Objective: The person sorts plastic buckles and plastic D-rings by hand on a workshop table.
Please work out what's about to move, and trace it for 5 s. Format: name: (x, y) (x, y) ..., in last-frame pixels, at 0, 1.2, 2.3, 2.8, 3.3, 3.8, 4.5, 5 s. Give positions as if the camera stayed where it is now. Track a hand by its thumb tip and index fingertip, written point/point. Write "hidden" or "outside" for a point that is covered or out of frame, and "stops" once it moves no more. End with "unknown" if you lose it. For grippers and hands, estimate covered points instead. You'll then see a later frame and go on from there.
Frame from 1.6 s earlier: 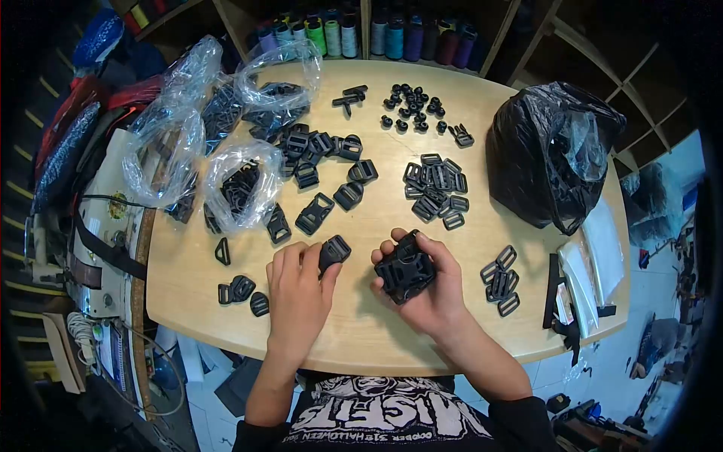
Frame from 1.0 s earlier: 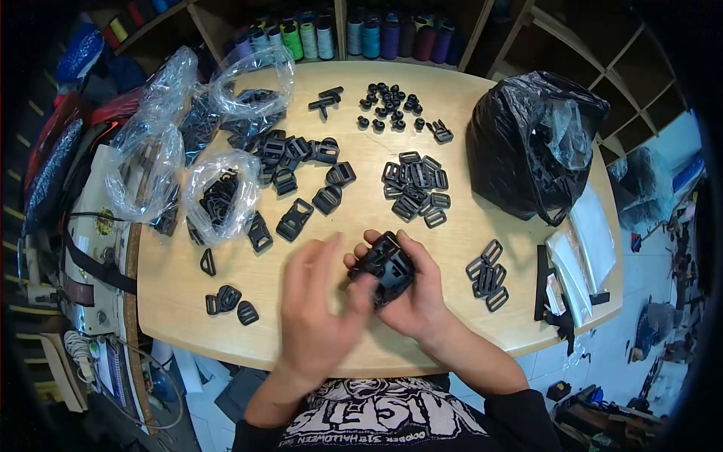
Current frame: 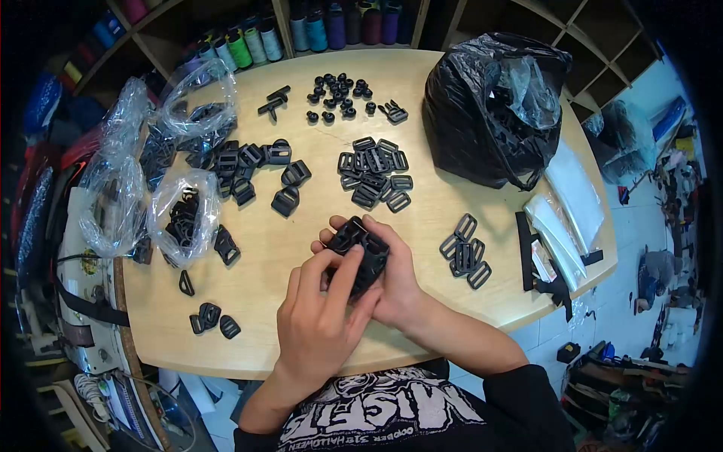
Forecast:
bunch of black side-release buckles: (359, 255) (348, 265) (210, 85) (197, 104) hidden hidden hidden hidden
small black side-release buckle: (226, 246) (297, 238) hidden hidden hidden hidden hidden hidden
clear plastic bag of buckles: (201, 113) (201, 113) (195, 123) (194, 126) (196, 115) (191, 115) (200, 110) (200, 110)
left hand: (365, 294)/(352, 251) (283, 280)/(276, 257) (174, 118)/(162, 123) (160, 117)/(163, 116) (150, 96)/(158, 97) (128, 85)/(141, 102) (88, 234)/(74, 224) (138, 229)/(126, 208)
right hand: (370, 217)/(335, 221) (366, 220)/(334, 221) (230, 50)/(198, 60) (194, 52)/(182, 71) (195, 81)/(196, 73) (187, 77)/(170, 48) (536, 77)/(529, 72) (496, 124)/(495, 97)

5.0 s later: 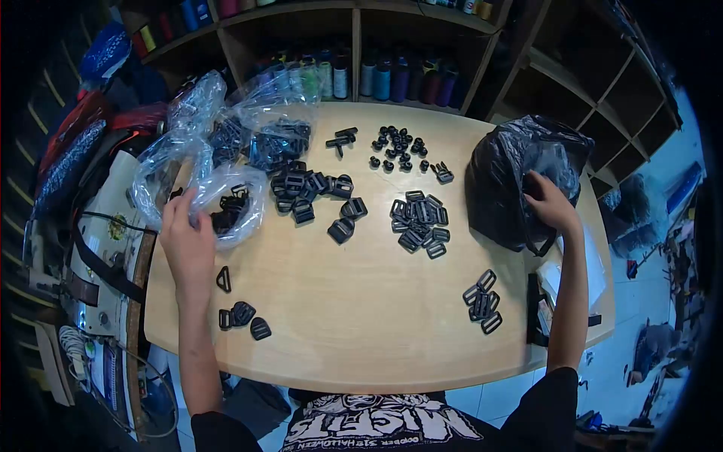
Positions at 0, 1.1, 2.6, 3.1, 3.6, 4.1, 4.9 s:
handful of mixed black plastic fittings: hidden hidden (543, 218) (484, 304) (504, 340) (398, 302) (367, 307)
small printed paper label: hidden hidden (526, 161) (481, 213) (542, 315) stops
left hand: (200, 214)/(193, 190) (379, 304)/(387, 283) (369, 291)/(376, 275) (488, 211)/(487, 210) (539, 279)/(546, 277) (373, 271)/(380, 258) (345, 305)/(353, 284)
right hand: (525, 196)/(527, 172) (513, 176)/(514, 166) (536, 196)/(516, 198) (481, 280)/(456, 290) (505, 315)/(486, 320) (380, 298)/(385, 295) (365, 317)/(367, 280)

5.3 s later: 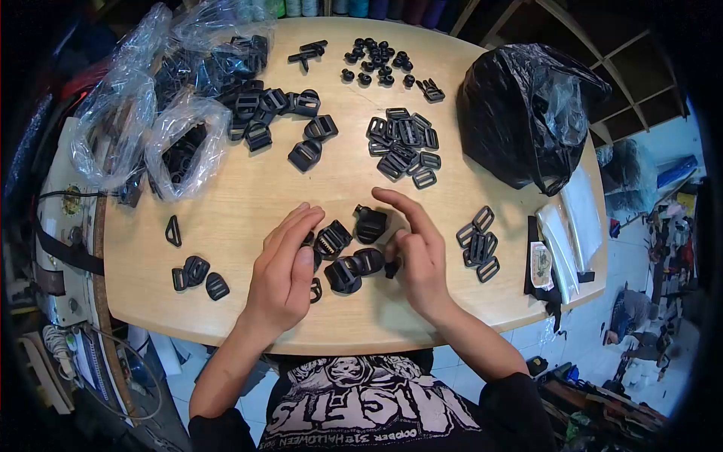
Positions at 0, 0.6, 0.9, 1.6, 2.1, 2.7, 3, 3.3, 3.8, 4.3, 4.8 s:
round black cord lock: (391, 269) (394, 263) (415, 240) (446, 258) (427, 263) (437, 168) hidden hidden hidden hidden hidden
round black cord lock: (360, 211) (360, 211) (360, 211) (347, 204) (334, 198) hidden hidden hidden hidden hidden hidden
left hand: (306, 249)/(316, 217) (288, 257)/(285, 226) (303, 248)/(302, 224) (340, 210)/(361, 190) (319, 211)/(322, 191) (330, 257)/(320, 230) (319, 267)/(312, 247) (305, 259)/(294, 241) (273, 248)/(271, 235) (269, 254)/(270, 241) (266, 254)/(269, 240)
right hand: (403, 239)/(381, 202) (396, 279)/(400, 254) (416, 252)/(406, 225) (459, 244)/(438, 241) (441, 251)/(420, 247) (433, 140)/(410, 138) (407, 43)/(406, 45) (398, 64)/(403, 61) (394, 72)/(398, 64) (432, 51)/(432, 49) (432, 96)/(443, 93)

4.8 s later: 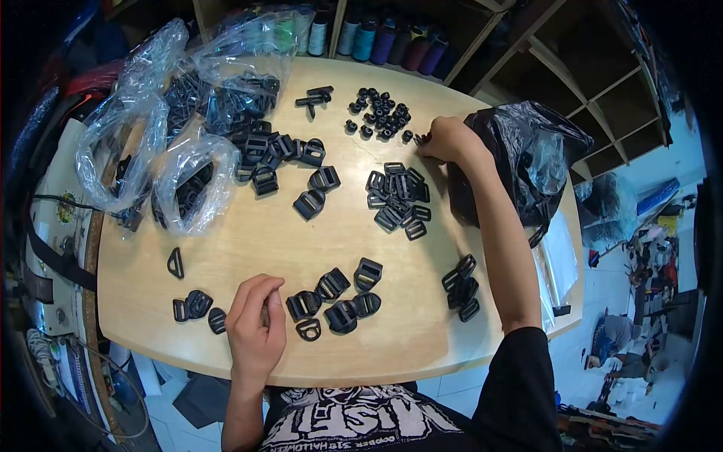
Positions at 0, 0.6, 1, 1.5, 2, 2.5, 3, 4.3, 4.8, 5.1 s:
black pronged buckle half: (425, 142) (477, 238) (465, 231) stops
black ladder-lock buckle: (367, 273) (367, 273) (367, 273) (366, 277) (369, 277) (329, 283) (285, 162) (293, 183) stops
black ladder-lock buckle: (303, 305) (303, 305) (303, 305) (301, 299) (303, 304) (313, 284) (268, 173) (265, 179) stops
black plastic D-ring with eyelet: (308, 329) (308, 329) (308, 329) (308, 329) (308, 329) (308, 329) (307, 325) (281, 302) (331, 336) (402, 330)
left hand: (273, 296)/(277, 284) (275, 295)/(280, 282) (270, 296)/(275, 284) (300, 316)/(291, 275) (291, 317)/(293, 297) (294, 304)/(279, 276) (317, 341)/(300, 314) (273, 304)/(264, 285) (318, 337)/(298, 300) (315, 309)/(315, 277)
right hand: (428, 151)/(437, 148) (478, 252)/(479, 226) (469, 241)/(472, 228) (391, 289)/(367, 266) (353, 304)/(352, 261) (316, 306)/(302, 268) (285, 183)/(278, 143) (345, 300)/(337, 278) (336, 351)/(325, 327) (406, 342)/(402, 322)

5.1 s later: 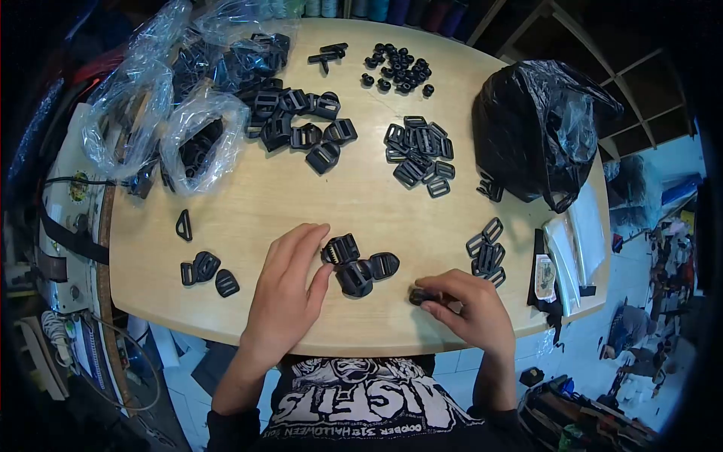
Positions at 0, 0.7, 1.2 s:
black ladder-lock buckle: (340, 250) (318, 249) (322, 249)
small rounded black ladder-lock buckle: (383, 266) (387, 242) (384, 236)
left hand: (325, 269)/(325, 233) (294, 236)/(290, 230) (348, 292)/(350, 256)
right hand: (424, 309)/(420, 287) (393, 240)/(390, 228) (370, 310)/(379, 276)

